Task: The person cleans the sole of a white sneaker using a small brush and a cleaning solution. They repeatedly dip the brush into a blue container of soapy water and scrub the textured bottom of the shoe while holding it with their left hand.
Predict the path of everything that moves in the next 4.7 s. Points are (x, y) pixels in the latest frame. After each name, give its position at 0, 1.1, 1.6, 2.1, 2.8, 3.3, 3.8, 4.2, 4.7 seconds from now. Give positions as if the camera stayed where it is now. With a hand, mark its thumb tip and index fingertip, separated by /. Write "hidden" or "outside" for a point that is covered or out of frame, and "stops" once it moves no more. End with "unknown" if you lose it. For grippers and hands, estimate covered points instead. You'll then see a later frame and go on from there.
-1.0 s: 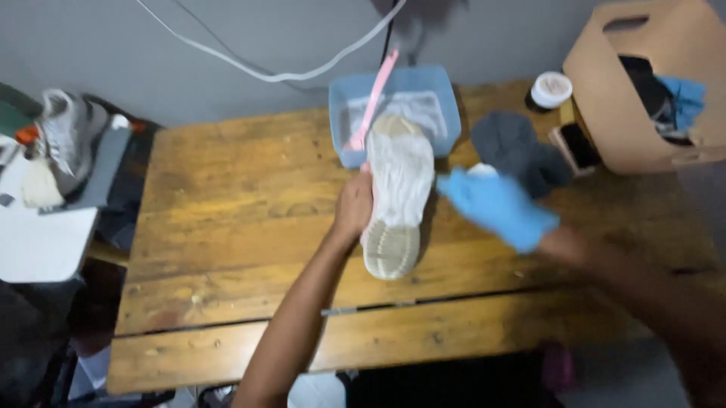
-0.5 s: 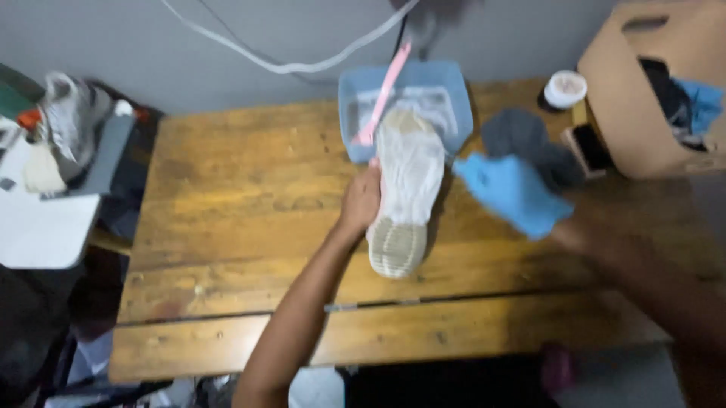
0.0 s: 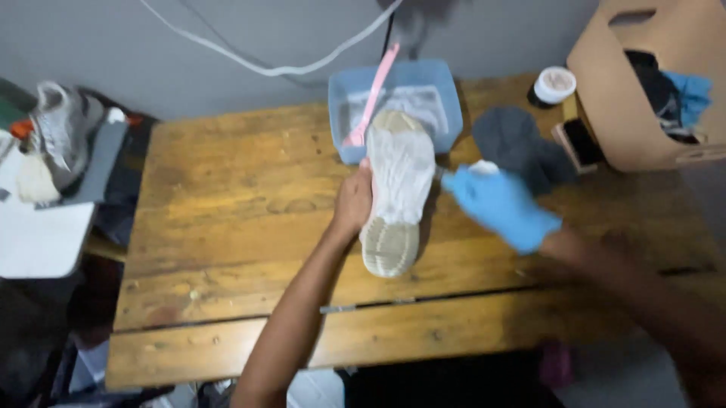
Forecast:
small clear-handled scrubbing brush: (440, 173) (438, 174) (440, 165) (421, 142) (435, 196) (428, 221) (423, 217) (438, 150) (448, 147)
right hand: (453, 193)/(456, 192) (450, 180)/(472, 188) (444, 180)/(460, 183) (435, 161)/(455, 169) (442, 197)/(464, 201) (441, 214)/(458, 219) (448, 177)/(463, 177) (443, 198)/(445, 193) (445, 177)/(459, 176)

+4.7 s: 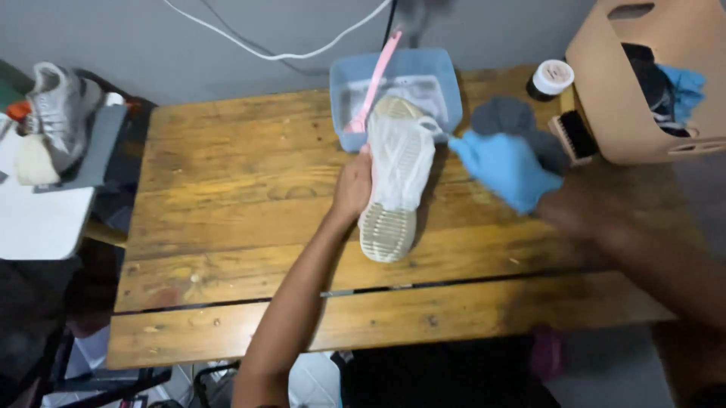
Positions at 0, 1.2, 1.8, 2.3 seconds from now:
white sneaker with beige ridged sole: (396, 178) (378, 181) (379, 168) (390, 173)
small clear-handled scrubbing brush: (446, 136) (449, 75) (389, 81) (440, 87)
left hand: (365, 148)/(381, 164) (360, 147)/(372, 155) (356, 142)/(360, 134) (364, 149)/(375, 145)
right hand: (443, 165)/(456, 165) (462, 84)/(458, 76) (395, 89)/(399, 91) (454, 85)/(454, 91)

